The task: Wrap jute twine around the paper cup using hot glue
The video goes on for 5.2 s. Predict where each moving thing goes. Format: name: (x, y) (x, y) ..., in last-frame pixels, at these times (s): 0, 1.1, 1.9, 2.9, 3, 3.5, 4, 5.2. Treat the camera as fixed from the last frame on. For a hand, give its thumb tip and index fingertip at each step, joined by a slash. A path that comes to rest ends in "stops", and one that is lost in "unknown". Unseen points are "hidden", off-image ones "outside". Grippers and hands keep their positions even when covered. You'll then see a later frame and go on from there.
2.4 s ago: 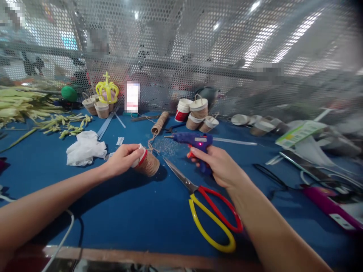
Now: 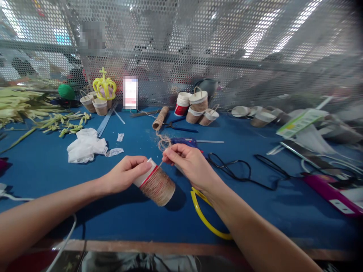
twine-wrapped paper cup: (156, 184) (156, 180) (159, 182) (154, 159) (154, 159) (153, 158) (153, 158) (163, 197)
jute twine strand: (163, 145) (165, 145) (158, 145) (152, 137) (152, 137) (152, 137) (152, 137) (160, 144)
left hand: (167, 164)/(162, 177) (164, 165)/(159, 178) (165, 162)/(158, 175) (162, 163)/(167, 155) (162, 163)/(167, 155) (164, 168)/(169, 155) (163, 167)/(171, 155) (180, 178)/(181, 191)
right hand: (178, 151)/(178, 158) (181, 151)/(181, 160) (173, 154)/(175, 162) (171, 161)/(172, 151) (171, 161)/(172, 151) (172, 161)/(173, 150) (173, 164)/(174, 149) (177, 137)/(174, 134)

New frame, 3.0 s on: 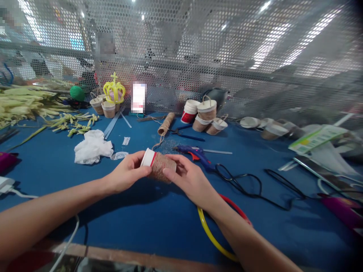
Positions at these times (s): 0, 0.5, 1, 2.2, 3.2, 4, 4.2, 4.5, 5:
twine-wrapped paper cup: (159, 165) (159, 163) (159, 164) (167, 206) (165, 193) (164, 195) (166, 201) (166, 204) (162, 191)
jute twine strand: (159, 144) (159, 144) (159, 144) (166, 150) (157, 152) (155, 144) (157, 141) (158, 128) (143, 141)
left hand: (168, 170)/(173, 162) (169, 175)/(174, 162) (169, 175)/(178, 163) (186, 188)/(186, 201) (178, 176)/(179, 187) (176, 177)/(177, 188) (180, 183)/(180, 196) (182, 187)/(180, 200) (176, 174)/(177, 185)
right hand: (177, 169)/(178, 158) (178, 169)/(179, 157) (178, 172)/(180, 156) (183, 144)/(180, 141) (177, 161)/(171, 173) (169, 133)/(170, 134) (171, 125)/(172, 126) (166, 114)/(165, 112) (161, 131)/(159, 126)

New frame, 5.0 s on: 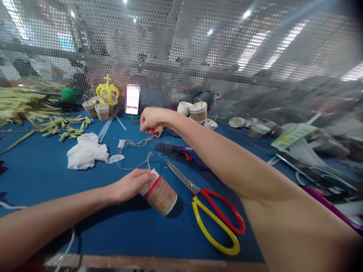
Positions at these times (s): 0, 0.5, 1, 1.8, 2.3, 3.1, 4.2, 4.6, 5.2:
twine-wrapped paper cup: (159, 193) (155, 176) (152, 170) (150, 173) (149, 174) (149, 174) (152, 176) stops
blue hot glue gun: (186, 153) (186, 153) (188, 149) (193, 179) (186, 184) (185, 186) (191, 180) (194, 177) (195, 174)
left hand: (172, 176)/(174, 186) (167, 164)/(170, 175) (167, 163)/(169, 173) (166, 158)/(171, 168) (166, 158)/(170, 169) (167, 158)/(170, 169) (168, 162)/(171, 174) (168, 164)/(170, 177) (168, 166)/(170, 177)
right hand: (156, 133)/(154, 128) (196, 151)/(198, 154) (205, 159)/(205, 155) (197, 187)/(194, 188) (194, 190)/(195, 192) (195, 194)/(196, 198) (203, 187)/(195, 191) (205, 188)/(196, 188) (203, 189)/(197, 186)

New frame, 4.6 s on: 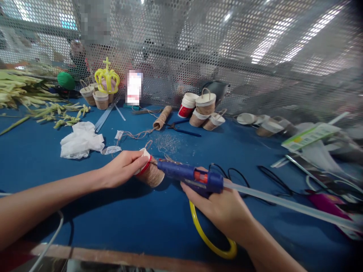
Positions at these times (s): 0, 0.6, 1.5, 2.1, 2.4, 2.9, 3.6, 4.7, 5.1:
blue hot glue gun: (192, 176) (193, 171) (188, 181) (184, 186) (182, 188) (184, 187) (190, 170) (194, 137) (185, 140)
right hand: (204, 186)/(194, 185) (202, 187)/(195, 183) (200, 187)/(193, 190) (194, 191)/(197, 196) (193, 193)/(195, 198) (194, 192)/(195, 197) (201, 179)/(194, 179) (208, 142)/(208, 151) (200, 141)/(201, 144)

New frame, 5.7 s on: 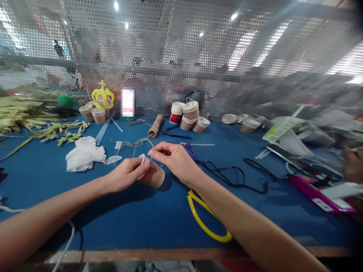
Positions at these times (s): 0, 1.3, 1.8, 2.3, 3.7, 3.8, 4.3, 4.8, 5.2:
twine-wrapped paper cup: (151, 173) (156, 186) (157, 188) (157, 188) (148, 168) (149, 165) (150, 163) (150, 162) (148, 160)
jute twine strand: (145, 142) (152, 147) (153, 149) (152, 150) (137, 144) stops
left hand: (165, 164)/(160, 177) (168, 167)/(164, 181) (168, 169)/(164, 184) (168, 171)/(165, 185) (158, 150)/(164, 163) (160, 158)/(165, 158) (160, 168)/(165, 158) (159, 167)/(163, 158) (156, 150)/(161, 152)
right hand: (162, 154)/(163, 157) (174, 156)/(177, 163) (171, 159)/(175, 165) (170, 161)/(173, 168) (165, 174)/(164, 161) (166, 169)/(166, 158) (167, 167)/(167, 157) (165, 169)/(167, 155) (166, 173)/(167, 152)

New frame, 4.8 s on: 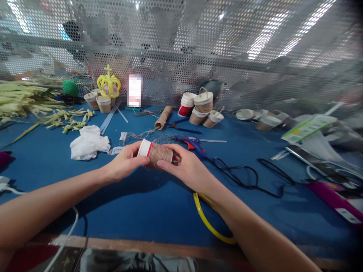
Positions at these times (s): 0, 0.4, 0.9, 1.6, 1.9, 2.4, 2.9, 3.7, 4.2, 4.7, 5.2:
twine-wrapped paper cup: (155, 154) (153, 153) (149, 164) (155, 162) (157, 160) (154, 159) (153, 161) (148, 165) stops
blue hot glue gun: (192, 143) (192, 143) (192, 143) (192, 143) (192, 143) (192, 143) (193, 134) (187, 168) (185, 172) stops
left hand: (165, 161)/(169, 151) (163, 142)/(168, 145) (168, 151)/(170, 156) (168, 149)/(173, 156) (168, 154)/(173, 159) (168, 158)/(166, 168) (166, 154)/(165, 166) (165, 146)/(169, 157) (167, 145)/(171, 156) (166, 146)/(171, 156) (168, 148)/(169, 158)
right hand: (171, 163)/(174, 149) (172, 167)/(174, 145) (179, 174)/(165, 165) (175, 172)/(178, 156) (175, 175)/(179, 155) (217, 142)/(220, 145) (210, 147)/(208, 144) (194, 174)/(195, 177) (193, 178)/(197, 181) (194, 178)/(199, 182) (194, 176)/(198, 179)

